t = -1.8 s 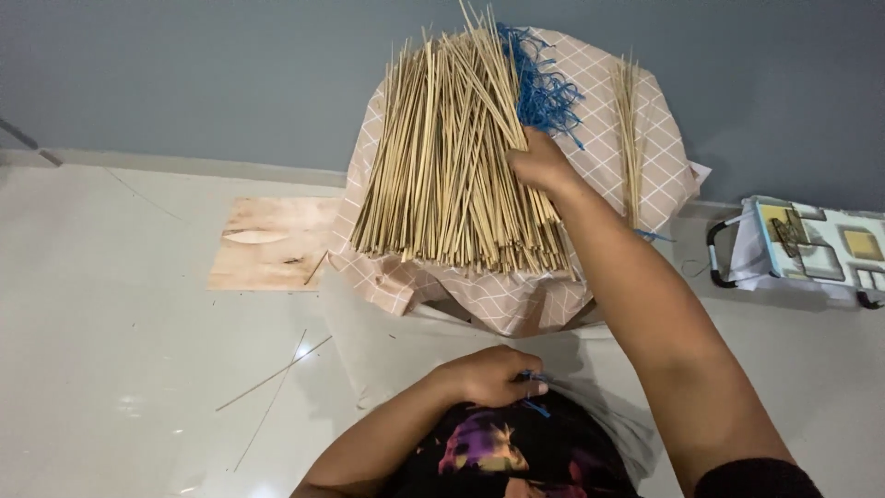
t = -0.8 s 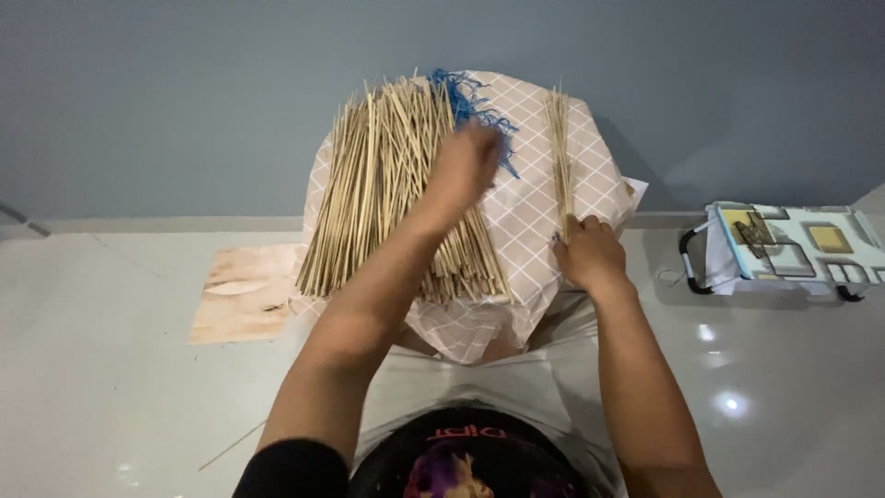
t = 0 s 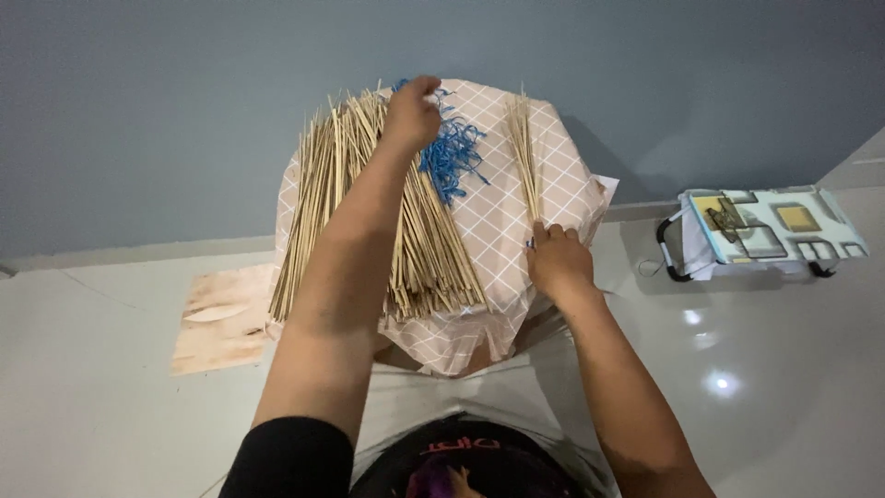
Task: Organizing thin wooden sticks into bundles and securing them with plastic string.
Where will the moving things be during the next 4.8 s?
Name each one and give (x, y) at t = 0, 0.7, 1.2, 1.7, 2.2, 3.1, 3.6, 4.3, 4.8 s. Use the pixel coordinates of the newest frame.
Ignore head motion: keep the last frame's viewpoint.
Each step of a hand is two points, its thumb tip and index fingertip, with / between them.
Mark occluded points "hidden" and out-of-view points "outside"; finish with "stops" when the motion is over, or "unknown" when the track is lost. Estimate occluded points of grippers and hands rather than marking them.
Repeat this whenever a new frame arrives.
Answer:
small bundle of thin wooden sticks: (528, 170) (514, 165) (501, 202) (513, 212) (481, 221) (576, 232) (558, 211) (460, 179) (442, 191)
piece of blue plastic string: hidden (514, 266) (463, 311) (467, 324) (471, 336) (469, 350) (466, 353) (430, 361) (421, 364)
left hand: (423, 116)/(436, 83) (484, 303)/(483, 282) (469, 324)/(420, 274) (459, 326)/(440, 286) (461, 340)/(456, 309) (441, 373)/(458, 359) (454, 375)/(456, 310) (440, 363)/(445, 372) (441, 365)/(448, 373)
right hand: (530, 248)/(540, 226) (519, 261)/(526, 229) (478, 281)/(479, 252) (477, 288)/(477, 257) (473, 294)/(467, 263) (527, 302)/(526, 280) (514, 262)/(515, 237) (457, 205)/(448, 187) (436, 219)/(454, 212)

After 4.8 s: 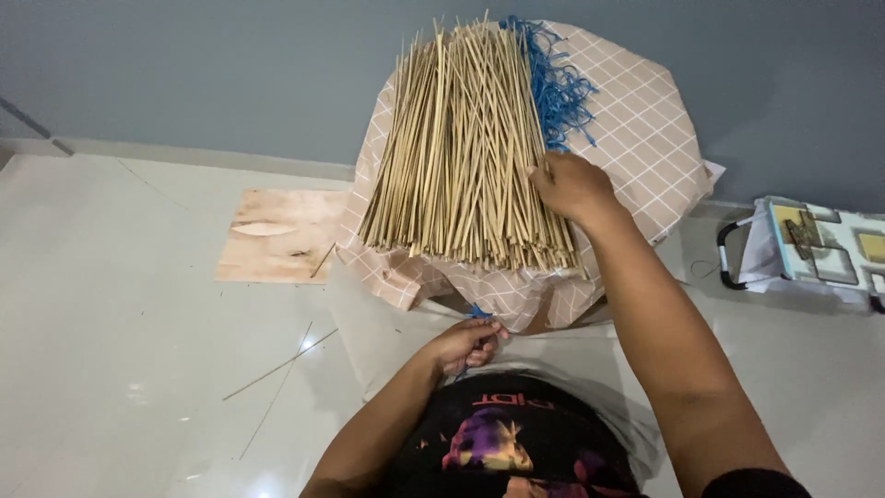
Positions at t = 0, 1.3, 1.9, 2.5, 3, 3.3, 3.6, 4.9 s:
piece of blue plastic string: (478, 318) (487, 306) (496, 301) (513, 302) (506, 284) (535, 233) (596, 107) hidden
left hand: (497, 323)/(503, 332) (494, 320)/(504, 329) (491, 330)/(499, 338) (492, 314)/(508, 326) (509, 322)/(530, 301) (495, 322)/(497, 278) (384, 238)/(385, 232) (375, 200)/(368, 211)
right hand: (534, 173)/(547, 170) (701, 495)/(707, 489) unknown

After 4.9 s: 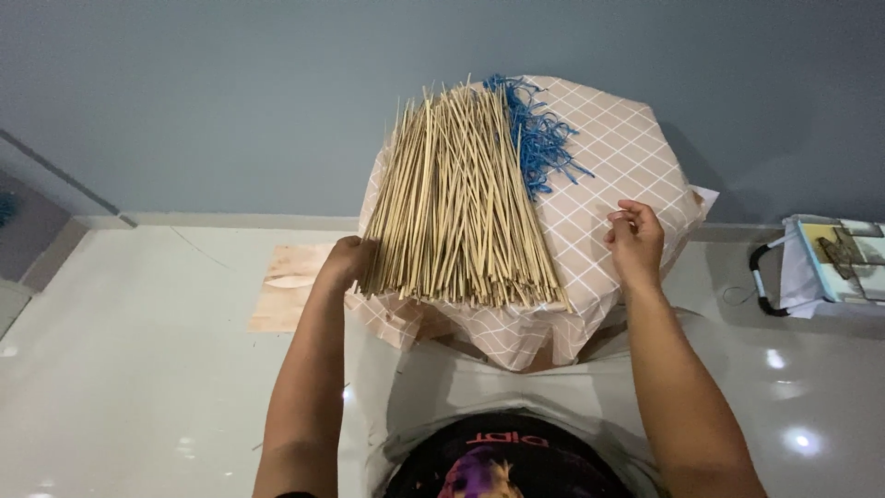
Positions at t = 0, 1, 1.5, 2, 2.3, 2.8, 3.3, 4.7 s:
a few thin wooden sticks: (380, 201) (381, 195) (378, 197) (375, 196) (369, 192) (364, 193) (355, 186) (351, 147)
left hand: (376, 243)/(372, 253) (374, 245)/(370, 248) (373, 246)/(370, 250) (365, 239)/(370, 247) (361, 239)/(365, 248) (359, 240)/(363, 253) (354, 238)/(357, 248) (350, 225)/(358, 241)

